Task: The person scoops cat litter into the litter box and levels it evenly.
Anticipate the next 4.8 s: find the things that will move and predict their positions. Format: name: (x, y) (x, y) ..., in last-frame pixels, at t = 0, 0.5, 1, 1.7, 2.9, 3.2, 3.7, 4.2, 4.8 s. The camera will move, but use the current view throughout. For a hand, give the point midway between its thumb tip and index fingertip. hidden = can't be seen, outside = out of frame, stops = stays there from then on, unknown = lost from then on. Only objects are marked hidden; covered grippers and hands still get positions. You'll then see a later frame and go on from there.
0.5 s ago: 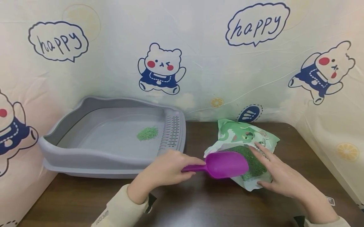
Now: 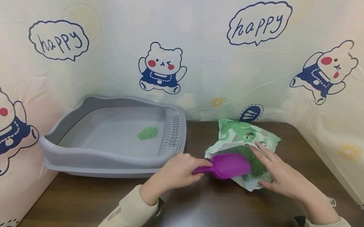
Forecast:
purple plastic scoop: (226, 166) (224, 164) (219, 162) (219, 158) (225, 155) (226, 155) (224, 156) (224, 159) (222, 161)
left hand: (202, 171) (202, 170) (199, 169) (197, 168) (209, 161) (212, 159) (210, 160) (206, 165) (200, 170)

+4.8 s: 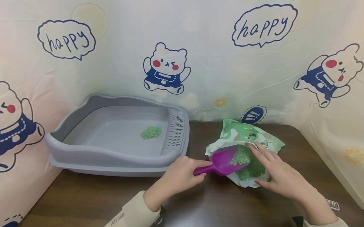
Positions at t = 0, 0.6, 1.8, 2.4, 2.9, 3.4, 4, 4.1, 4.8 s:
purple plastic scoop: (225, 161) (223, 161) (214, 162) (203, 157) (191, 153) (177, 148) (161, 142) (159, 141) (146, 136)
left hand: (203, 169) (200, 170) (186, 172) (175, 168) (162, 165) (149, 161) (133, 157) (132, 156) (120, 151)

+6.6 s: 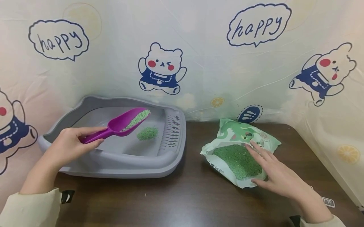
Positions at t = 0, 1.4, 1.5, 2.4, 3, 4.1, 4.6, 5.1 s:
purple plastic scoop: (123, 124) (123, 124) (123, 125) (121, 128) (121, 130) (119, 129) stops

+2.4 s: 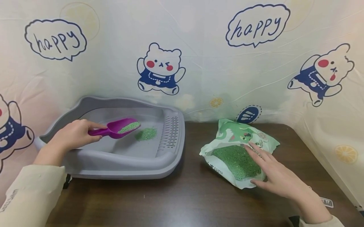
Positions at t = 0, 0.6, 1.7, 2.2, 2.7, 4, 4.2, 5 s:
purple plastic scoop: (119, 129) (119, 131) (117, 130) (116, 131) (116, 131) (123, 132) (125, 131) (132, 129)
left hand: (98, 134) (99, 134) (98, 132) (98, 132) (97, 132) (101, 136) (102, 136) (107, 137)

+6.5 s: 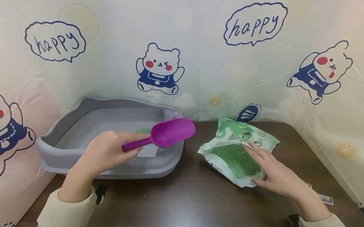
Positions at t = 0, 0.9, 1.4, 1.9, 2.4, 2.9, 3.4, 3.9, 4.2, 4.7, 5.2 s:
purple plastic scoop: (167, 134) (184, 150) (195, 159) (206, 162) (214, 162) (214, 161) (216, 164) (218, 163) (218, 163) (221, 162) (223, 162)
left hand: (139, 145) (157, 159) (168, 166) (180, 167) (189, 165) (191, 163) (195, 166) (197, 167) (198, 166) (201, 165) (203, 164)

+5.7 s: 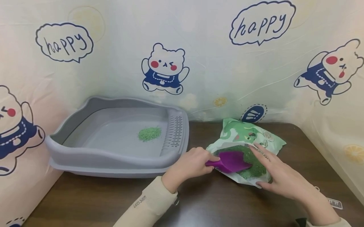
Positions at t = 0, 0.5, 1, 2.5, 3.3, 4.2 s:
purple plastic scoop: (230, 162) (234, 161) (236, 160) (231, 159) (229, 162) (222, 161)
left hand: (211, 164) (215, 163) (220, 162) (213, 164) (208, 168) (198, 168)

